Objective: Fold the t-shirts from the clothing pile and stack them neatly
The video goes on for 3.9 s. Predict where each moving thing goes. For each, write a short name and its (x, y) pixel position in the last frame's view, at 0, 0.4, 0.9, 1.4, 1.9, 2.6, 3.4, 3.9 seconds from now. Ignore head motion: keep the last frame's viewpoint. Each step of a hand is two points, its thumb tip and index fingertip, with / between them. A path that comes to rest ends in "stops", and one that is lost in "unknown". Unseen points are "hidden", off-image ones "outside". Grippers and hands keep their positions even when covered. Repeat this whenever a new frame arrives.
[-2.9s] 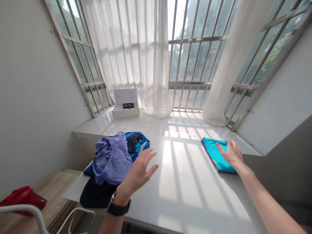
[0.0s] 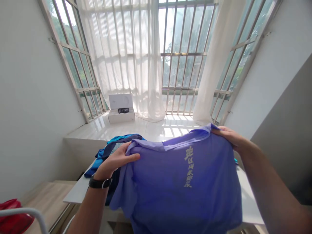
lavender t-shirt with white lettering: (180, 185) (174, 184) (174, 180) (173, 175) (173, 176) (173, 177) (173, 175) (172, 177)
left hand: (139, 149)/(141, 145) (156, 158)/(158, 153) (166, 164)/(161, 154) (166, 160)/(162, 150) (154, 153)/(155, 148) (144, 142)/(148, 139) (167, 161)/(162, 151) (165, 160)/(161, 151)
right hand: (200, 138)/(202, 133) (181, 156)/(182, 149) (177, 159)/(180, 152) (175, 156)/(177, 150) stops

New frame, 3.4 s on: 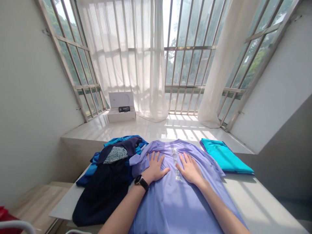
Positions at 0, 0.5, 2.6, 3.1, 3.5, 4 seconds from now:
lavender t-shirt with white lettering: (177, 187) (176, 190) (179, 195) (178, 193) stops
left hand: (170, 169)/(164, 156) (168, 168)/(163, 157) (194, 159)/(192, 153) (194, 162)/(189, 152) (185, 155)/(184, 148) (194, 148)/(199, 156)
right hand: (177, 164)/(180, 155) (178, 164)/(180, 155) (225, 156)/(225, 159) (223, 140)/(223, 141) (227, 146)/(227, 148) (200, 137)/(195, 135)

